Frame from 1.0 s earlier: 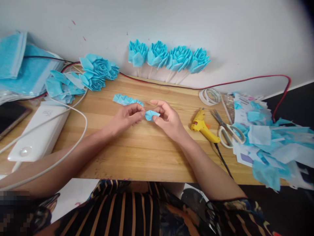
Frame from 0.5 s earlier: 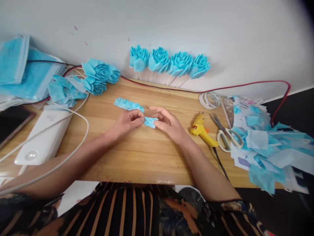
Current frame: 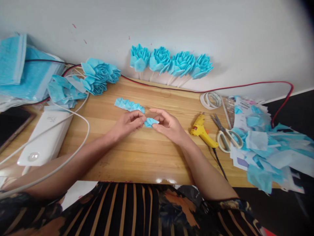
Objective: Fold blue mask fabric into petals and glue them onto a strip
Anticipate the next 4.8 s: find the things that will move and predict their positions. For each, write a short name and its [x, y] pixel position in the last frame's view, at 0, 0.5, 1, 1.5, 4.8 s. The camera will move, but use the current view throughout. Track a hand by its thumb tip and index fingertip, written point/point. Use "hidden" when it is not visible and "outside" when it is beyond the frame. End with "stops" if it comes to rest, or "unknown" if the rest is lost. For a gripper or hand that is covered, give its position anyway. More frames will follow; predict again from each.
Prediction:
yellow hot glue gun: [202, 131] [202, 131] [202, 131] [202, 131] [168, 113]
right hand: [152, 126]/[148, 111] [151, 127]/[147, 109] [150, 128]/[147, 109] [150, 128]/[146, 110] [162, 116]/[162, 125]

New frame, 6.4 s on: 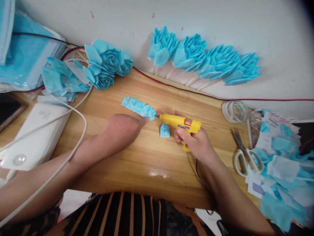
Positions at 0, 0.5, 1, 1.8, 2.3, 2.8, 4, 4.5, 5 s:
small folded blue fabric petal: [165, 130] [165, 130] [165, 130] [165, 132] [165, 133] [169, 129] [154, 119] [154, 120] [156, 117]
yellow hot glue gun: [182, 125] [207, 128] [213, 138] stops
right hand: [174, 128]/[169, 121] [201, 133]/[213, 111] [168, 123]/[165, 125] [160, 124]/[161, 129] [159, 125]/[159, 128] [170, 121]/[171, 125] [158, 113]/[157, 116] [156, 114]/[156, 116] [159, 108]/[157, 112]

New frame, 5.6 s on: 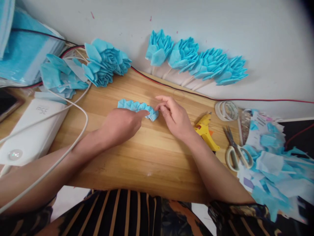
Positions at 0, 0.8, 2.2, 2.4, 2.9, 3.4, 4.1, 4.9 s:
small folded blue fabric petal: [154, 115] [153, 116] [150, 122] stops
strip of blue fabric petals: [137, 107] [137, 109] [135, 113] stops
left hand: [136, 118]/[143, 113] [136, 122]/[143, 118] [134, 123]/[141, 125] [134, 123]/[138, 123] [136, 124]/[141, 124] unknown
right hand: [161, 107]/[154, 99] [172, 102]/[167, 91] [157, 111]/[150, 99] [163, 116]/[157, 104] [161, 119]/[155, 108] [161, 119]/[155, 107] [154, 121]/[149, 109] [162, 116]/[159, 104]

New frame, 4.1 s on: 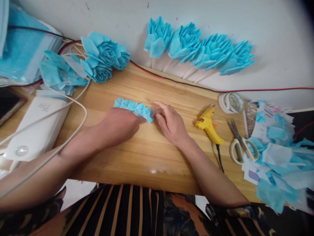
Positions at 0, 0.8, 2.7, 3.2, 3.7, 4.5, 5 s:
strip of blue fabric petals: [134, 108] [135, 108] [134, 108] [134, 110] [135, 108] [144, 118] [144, 118]
left hand: [136, 119]/[140, 122] [137, 120]/[143, 124] [137, 119]/[139, 122] [133, 126]/[140, 121] [137, 120]/[139, 121] [152, 109]/[149, 113] [147, 110]/[148, 114]
right hand: [156, 115]/[150, 103] [164, 110]/[160, 98] [156, 126]/[148, 114] [156, 127]/[148, 116] [166, 114]/[160, 103] [161, 112]/[154, 100] [160, 113]/[154, 100]

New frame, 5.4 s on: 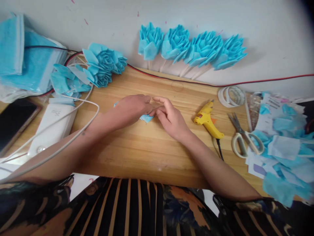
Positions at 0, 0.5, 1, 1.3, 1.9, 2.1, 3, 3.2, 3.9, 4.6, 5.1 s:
strip of blue fabric petals: [142, 117] [141, 118] [133, 108] [132, 111] [132, 110] [132, 110] [135, 113] stops
left hand: [147, 110]/[148, 114] [146, 110]/[145, 115] [141, 117]/[140, 121] [140, 125]/[140, 126] unknown
right hand: [158, 111]/[151, 100] [156, 112]/[150, 100] [156, 112]/[150, 101] [157, 112]/[149, 101] [160, 107]/[154, 97] [163, 108]/[157, 96] [152, 125]/[143, 112] [158, 120]/[150, 109] [152, 125]/[142, 115] [152, 124]/[143, 110] [153, 122]/[146, 109]

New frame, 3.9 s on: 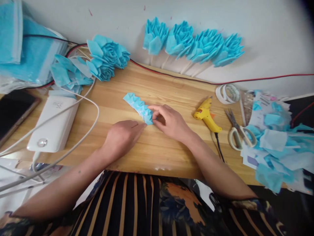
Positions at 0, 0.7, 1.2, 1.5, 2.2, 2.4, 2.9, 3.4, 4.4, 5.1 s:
small folded blue fabric petal: [148, 118] [149, 119] [150, 119] [151, 118] [150, 118] [148, 118] [151, 118] [151, 118] [156, 121] [162, 124]
strip of blue fabric petals: [139, 107] [139, 107] [139, 107] [140, 107] [139, 109] [138, 108] [140, 110] [140, 105] [145, 107] [147, 114]
left hand: [141, 129]/[141, 131] [142, 129]/[142, 131] [142, 129]/[141, 131] [141, 129]/[143, 129] [140, 127]/[144, 125] [141, 127]/[144, 127] [137, 126]/[141, 126] [126, 88]/[125, 92] [136, 88]/[132, 91] [139, 89]/[142, 97]
right hand: [155, 119]/[146, 109] [155, 118]/[146, 104] [156, 117]/[149, 103] [161, 114]/[155, 101] [161, 115]/[154, 103] [157, 117]/[149, 106] [171, 105]/[169, 92] [163, 110]/[159, 97] [165, 107]/[159, 95] [162, 114]/[162, 91]

